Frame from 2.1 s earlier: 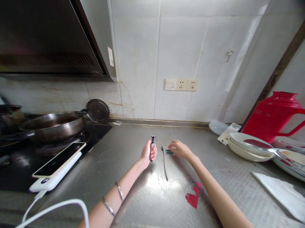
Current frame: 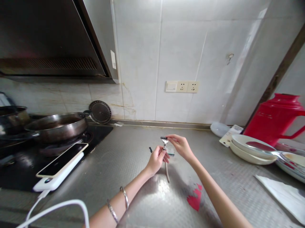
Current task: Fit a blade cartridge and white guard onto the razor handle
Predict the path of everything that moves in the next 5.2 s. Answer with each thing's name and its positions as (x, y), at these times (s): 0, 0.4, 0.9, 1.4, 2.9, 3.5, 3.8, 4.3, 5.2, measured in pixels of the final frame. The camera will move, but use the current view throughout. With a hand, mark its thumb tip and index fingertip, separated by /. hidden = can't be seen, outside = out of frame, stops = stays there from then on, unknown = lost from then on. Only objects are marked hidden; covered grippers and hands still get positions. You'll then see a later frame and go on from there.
black and silver razor handle: (164, 148) (163, 148) (163, 147) (163, 147) (159, 145) (161, 155) (161, 156) stops
green and black blade cartridge: (163, 138) (163, 138) (163, 138) (162, 139) (157, 134) (159, 147) stops
green and black blade cartridge: (151, 149) (151, 149) (151, 149) (151, 149) (151, 149) (151, 149) (151, 149) (151, 149) (158, 145)
left hand: (166, 150)/(166, 152) (165, 149)/(164, 150) (165, 149)/(164, 150) (164, 149)/(164, 150) (152, 140)/(154, 139) (149, 146)/(149, 141) (148, 146)/(148, 141) (152, 152)/(153, 145) (156, 143)/(158, 144)
right hand: (169, 138)/(165, 138) (168, 138)/(165, 138) (168, 139)/(164, 138) (168, 139)/(164, 139) (158, 147)/(161, 155) (162, 157)/(164, 161) (162, 157)/(164, 160) (172, 146)/(174, 153) (161, 149)/(159, 143)

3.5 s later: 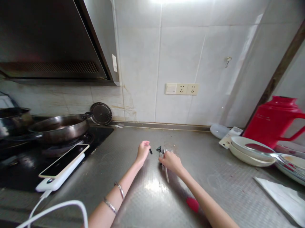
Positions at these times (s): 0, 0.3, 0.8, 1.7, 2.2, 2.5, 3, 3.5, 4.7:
black and silver razor handle: (161, 156) (160, 157) (161, 159) (161, 159) (161, 159) (161, 159) (161, 159) (161, 158) (162, 149)
green and black blade cartridge: (159, 149) (159, 149) (158, 149) (158, 149) (158, 149) (158, 149) (158, 149) (159, 148) (160, 140)
green and black blade cartridge: (151, 151) (151, 151) (151, 150) (157, 146) (160, 147) (161, 147) (170, 150) (169, 153) hidden
left hand: (149, 147)/(149, 143) (148, 148)/(148, 143) (152, 154)/(153, 147) (156, 144)/(158, 146) (158, 147)/(161, 151) (158, 150)/(159, 148) (157, 148)/(156, 149) (163, 159)/(158, 162) (162, 155)/(160, 155)
right hand: (162, 159)/(164, 162) (162, 159)/(164, 162) (172, 148)/(174, 154) (161, 150)/(159, 145) (160, 149)/(158, 145) (163, 148)/(161, 146) (173, 150)/(172, 150) (173, 153)/(172, 153) (162, 147)/(162, 146)

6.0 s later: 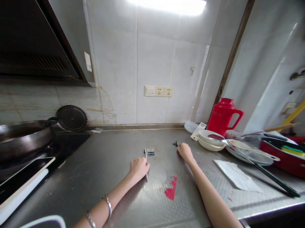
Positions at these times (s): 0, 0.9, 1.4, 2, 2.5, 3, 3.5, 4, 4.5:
white toothbrush: (146, 163) (167, 140) (185, 148) (182, 146) stops
clear plastic cartridge case: (151, 152) (151, 152) (151, 152) (152, 152) (158, 154) (162, 153) (190, 148) stops
green and black blade cartridge: (151, 152) (151, 152) (151, 152) (152, 152) (158, 154) (162, 152) (190, 148) (189, 148) hidden
left hand: (146, 163)/(144, 165) (151, 159)/(149, 160) (150, 156)/(150, 147) (151, 156)/(150, 148) (157, 159)/(156, 148) (159, 160)/(158, 146) (154, 154)/(155, 147) (153, 152)/(154, 149) (133, 151)/(136, 148)
right hand: (179, 147)/(178, 149) (165, 139)/(163, 139) (184, 146)/(185, 148) (182, 143)/(182, 145) (164, 158)/(160, 147) (167, 157)/(162, 148) (195, 150)/(189, 145) (193, 150)/(187, 144) (173, 146)/(170, 144)

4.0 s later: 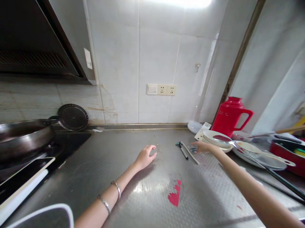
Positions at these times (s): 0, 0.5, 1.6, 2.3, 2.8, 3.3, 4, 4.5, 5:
black and silver razor handle: (183, 151) (183, 151) (183, 151) (183, 151) (183, 151) (183, 151) (176, 142) (155, 145) (150, 149)
green and black blade cartridge: (178, 144) (178, 144) (178, 144) (178, 144) (178, 144) (178, 144) (170, 135) (150, 140) (146, 143)
left hand: (155, 154)/(156, 150) (135, 152)/(137, 148) (114, 155)/(114, 149) (114, 156)/(114, 151) (114, 155)/(115, 151) (113, 155)/(115, 150) (116, 152)/(117, 151) (156, 149)/(154, 153) (154, 149)/(154, 156)
right hand: (197, 152)/(190, 145) (176, 147)/(173, 145) (167, 152)/(164, 150) (167, 152)/(164, 150) (167, 152)/(165, 149) (184, 150)/(184, 150) (178, 146)/(177, 142) (160, 152)/(158, 148) (156, 156)/(153, 153)

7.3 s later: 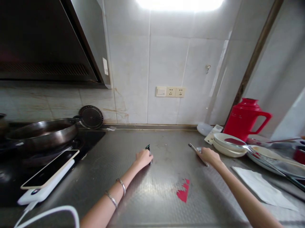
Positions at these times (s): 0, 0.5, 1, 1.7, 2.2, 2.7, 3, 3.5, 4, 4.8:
white toothbrush: (198, 155) (186, 154) (157, 156) (156, 157) stops
clear plastic cartridge case: (202, 151) (202, 151) (202, 151) (202, 151) (202, 151) (203, 151) (203, 151) (203, 151) (195, 149) (159, 152)
green and black blade cartridge: (202, 151) (202, 151) (202, 151) (202, 151) (202, 151) (203, 150) (203, 150) (203, 150) (195, 148) (159, 152)
right hand: (197, 152)/(201, 155) (184, 153)/(187, 158) (156, 154)/(159, 157) (155, 155)/(158, 158) (156, 154)/(158, 159) (191, 148)/(188, 144) (203, 154)/(201, 146) (203, 154)/(201, 147) (197, 151)/(196, 145) (161, 156)/(160, 148)

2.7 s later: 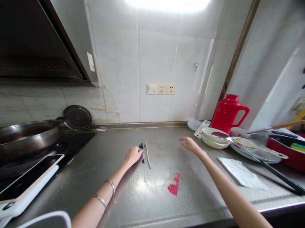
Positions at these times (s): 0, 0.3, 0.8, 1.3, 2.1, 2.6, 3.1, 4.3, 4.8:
clear plastic cartridge case: (192, 145) (192, 145) (192, 145) (185, 144) (151, 150) stops
green and black blade cartridge: (192, 145) (192, 145) (192, 145) (185, 143) (151, 150) stops
left hand: (141, 150)/(140, 155) (141, 150)/(139, 155) (141, 150)/(140, 155) (141, 151)/(140, 155) (140, 151)/(140, 155) (143, 151)/(140, 155) (145, 154)/(142, 156) (125, 146)/(123, 142) (125, 147)/(124, 143)
right hand: (181, 144)/(179, 140) (192, 148)/(191, 141) (193, 148)/(191, 142) (187, 146)/(186, 141) (153, 153)/(152, 146) (153, 154)/(152, 145) (154, 154)/(153, 145) (170, 144)/(168, 142) (171, 145)/(169, 142)

